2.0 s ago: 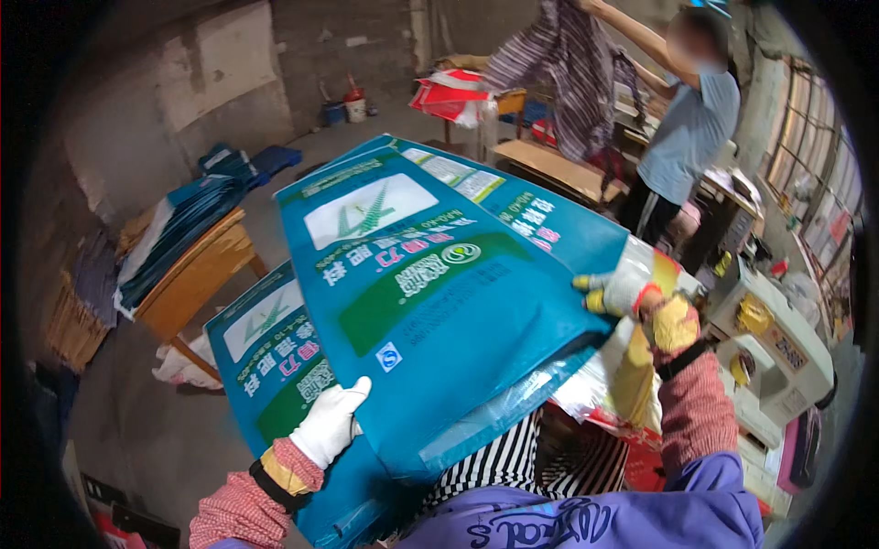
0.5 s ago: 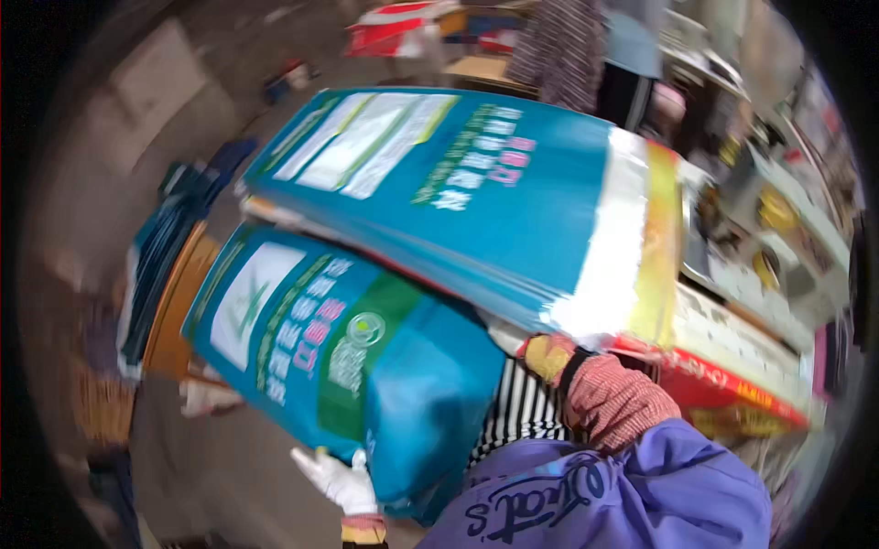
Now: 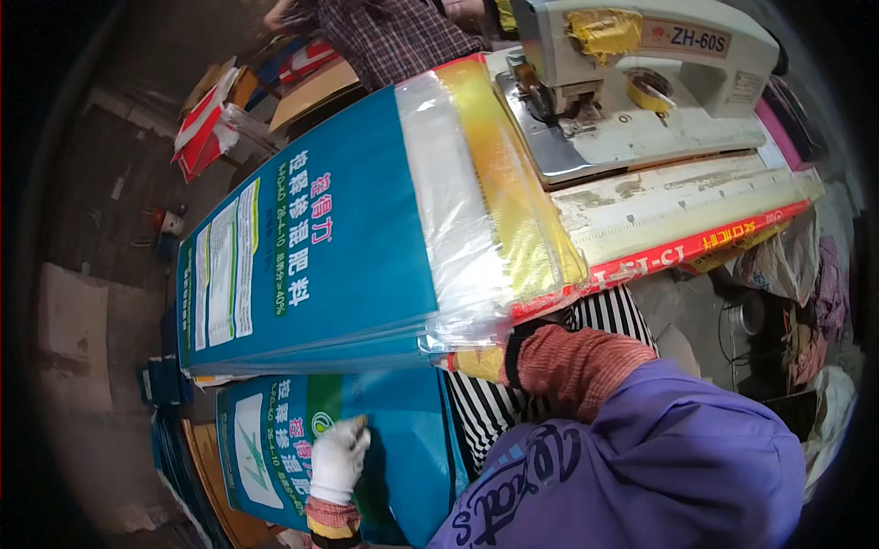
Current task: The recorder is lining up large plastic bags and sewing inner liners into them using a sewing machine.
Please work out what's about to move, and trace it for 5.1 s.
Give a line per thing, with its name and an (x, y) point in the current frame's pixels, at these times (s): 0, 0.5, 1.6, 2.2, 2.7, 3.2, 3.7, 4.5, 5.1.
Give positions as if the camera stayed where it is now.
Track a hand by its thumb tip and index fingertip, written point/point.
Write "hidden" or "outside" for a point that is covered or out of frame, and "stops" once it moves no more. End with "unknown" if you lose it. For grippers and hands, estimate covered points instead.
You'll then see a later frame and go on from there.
teal fertilizer bag with clear liner: (309, 247) (296, 241) (286, 246) (287, 238) (291, 233) (298, 233) (296, 270) (293, 337) (283, 258)
left hand: (369, 438)/(366, 429) (432, 277)/(428, 255) (384, 230)/(382, 236) (369, 233)/(366, 237) (403, 214)/(399, 218) (260, 238)/(265, 244) (131, 368)/(140, 367) (392, 167)/(400, 151) outside
right hand: (438, 354)/(433, 341) (472, 379)/(458, 374) (363, 219)/(387, 230) (411, 222)/(413, 219) (382, 200)/(398, 210) (389, 234)/(387, 221) (395, 202)/(396, 194) (337, 301)/(331, 266) (419, 329)/(428, 331)

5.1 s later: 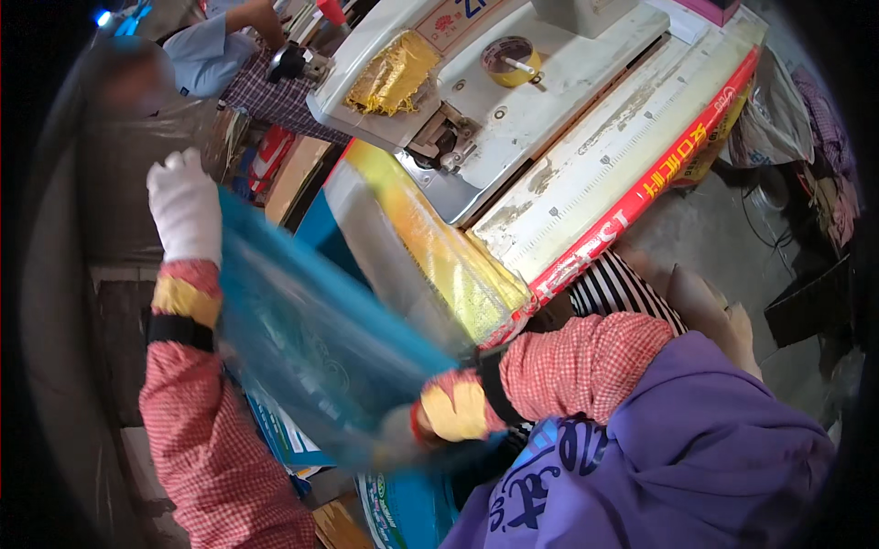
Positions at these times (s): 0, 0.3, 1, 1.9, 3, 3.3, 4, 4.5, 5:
teal fertilizer bag with clear liner: (323, 350) (378, 335) (380, 338) (469, 328) (392, 267) (396, 251) (348, 256) (385, 258) (352, 252)
left hand: (195, 172)/(192, 159) (210, 168)/(213, 170) (248, 162)/(250, 171) (386, 179)/(387, 170) (320, 114)/(314, 109) (361, 163)/(365, 153) (418, 431)/(337, 398) (489, 435)/(477, 435) (485, 398)/(465, 390)
right hand: (437, 375)/(442, 374) (603, 325)/(601, 313) (448, 240)/(440, 252) (591, 299)/(590, 291) (448, 212)/(457, 215) (459, 194)/(451, 194) (444, 169)/(448, 169) (442, 302)/(436, 282) (434, 234)/(438, 216)

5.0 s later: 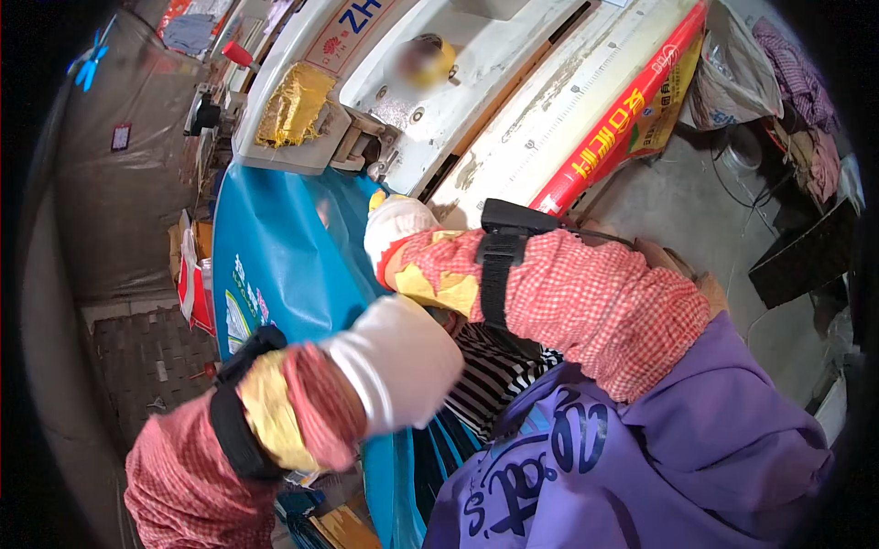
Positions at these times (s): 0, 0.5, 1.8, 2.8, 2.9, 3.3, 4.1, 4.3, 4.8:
teal fertilizer bag with clear liner: (295, 268) (291, 268) (287, 252) (289, 265) (289, 257) (232, 240) (204, 296) (239, 278) (207, 316)
left hand: (420, 396)/(400, 390) (441, 387)/(430, 384) (459, 333)/(465, 324) (461, 380)/(450, 375) (461, 361)/(452, 357) (338, 203)/(341, 205) (266, 381)/(215, 358) (261, 372)/(249, 365) (218, 422)/(200, 404)
right hand: (381, 238)/(384, 219) (386, 261)/(385, 243) (392, 211)/(402, 217) (409, 215)/(417, 216) (406, 214)/(414, 215) (372, 236)/(368, 214) (283, 278)/(284, 262) (303, 217)/(292, 192) (361, 159)/(344, 142)

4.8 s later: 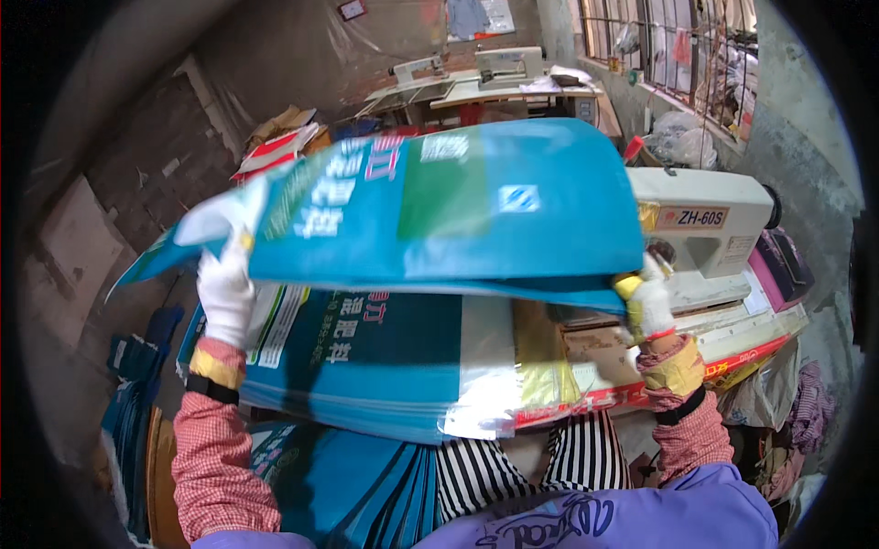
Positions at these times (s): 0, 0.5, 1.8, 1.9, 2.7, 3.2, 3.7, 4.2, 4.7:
teal fertilizer bag with clear liner: (405, 213) (326, 370) (309, 425) (300, 430) (303, 527) (317, 496) (320, 490) (301, 452) (301, 452)
teal fertilizer bag with clear liner: (360, 336) (360, 336) (360, 336) (360, 336) (360, 336) (360, 336) (360, 336) (396, 308) (415, 298)
left hand: (240, 273)/(246, 239) (312, 492)/(316, 481) (352, 548)/(347, 541) (337, 539)/(334, 526) outside outside outside (465, 366)/(462, 356) (454, 385)/(453, 375)
right hand: (614, 274)/(612, 254) (377, 489)/(360, 493) (431, 428)/(407, 422) (469, 452)/(466, 455) (365, 445)/(376, 438) (451, 421)/(451, 409) (469, 435)/(471, 427) (489, 481)/(481, 477) (450, 318)/(467, 331)

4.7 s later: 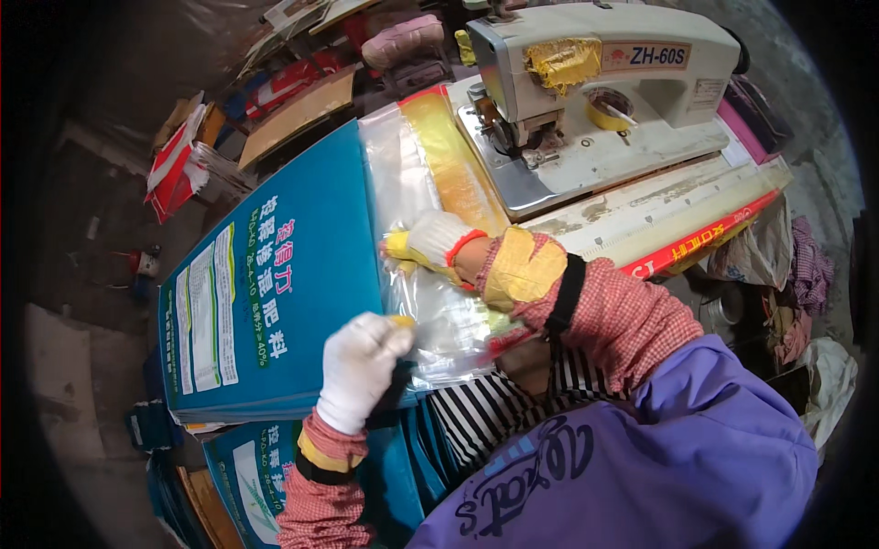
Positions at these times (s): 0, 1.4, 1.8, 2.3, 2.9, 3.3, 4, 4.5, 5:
teal fertilizer bag with clear liner: (277, 281) (297, 291) (294, 322) (302, 349) (306, 370) (280, 302) (377, 297) (374, 303) (449, 341)
left hand: (403, 336)/(398, 325) (269, 293)/(267, 297) (145, 435)/(140, 421) (441, 474)/(434, 461) (322, 178)/(349, 138) (340, 4)/(333, 1) (376, 27)/(367, 37) (359, 31)/(353, 33) (461, 137)/(477, 123)
right hand: (374, 253)/(403, 258) (406, 444)/(400, 439) (355, 207)/(358, 213) (359, 197)/(353, 224) (319, 324)/(318, 308) (382, 408)/(386, 401) (546, 245)/(543, 200) (492, 278)/(496, 273) (612, 308)/(600, 311)

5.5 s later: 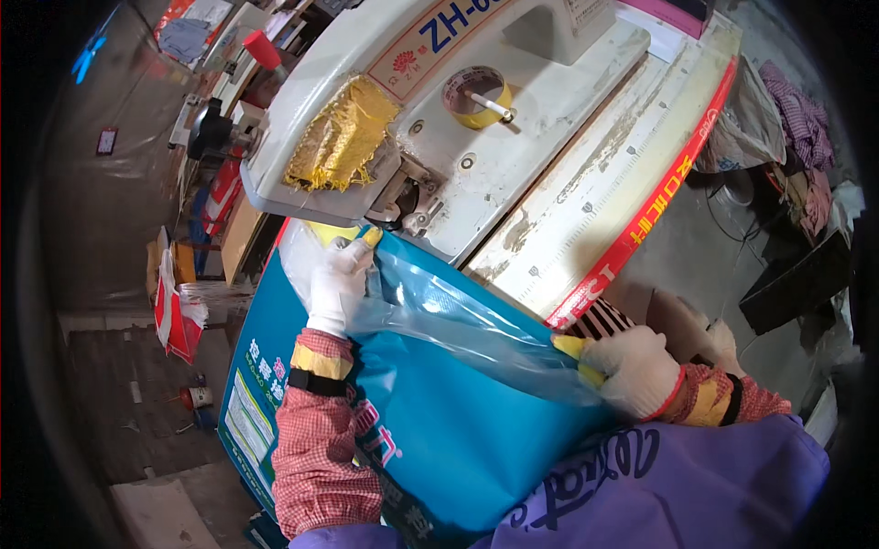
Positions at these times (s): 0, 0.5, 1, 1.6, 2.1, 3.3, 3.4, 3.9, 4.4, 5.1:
teal fertilizer bag with clear liner: (446, 391) (353, 349) (343, 300) (350, 367) (307, 340) (342, 299) (354, 291) (263, 311) (220, 385) (266, 386)
left hand: (366, 255)/(368, 247) (248, 173)/(243, 163) (521, 384)/(522, 337) (509, 532)/(497, 528) (437, 518)/(417, 507) (344, 380)/(342, 352) (329, 391)/(338, 376) (455, 336)/(447, 336) (331, 449)/(316, 451) (301, 447)/(296, 441)
right hand: (577, 372)/(581, 360) (416, 287)/(419, 281) (430, 257)/(420, 252) (398, 300)/(408, 300) (414, 302)/(414, 290) (440, 261)/(448, 288) (456, 294)/(452, 306) (423, 269)/(416, 258) (388, 293)/(359, 268) (424, 368)/(396, 353)

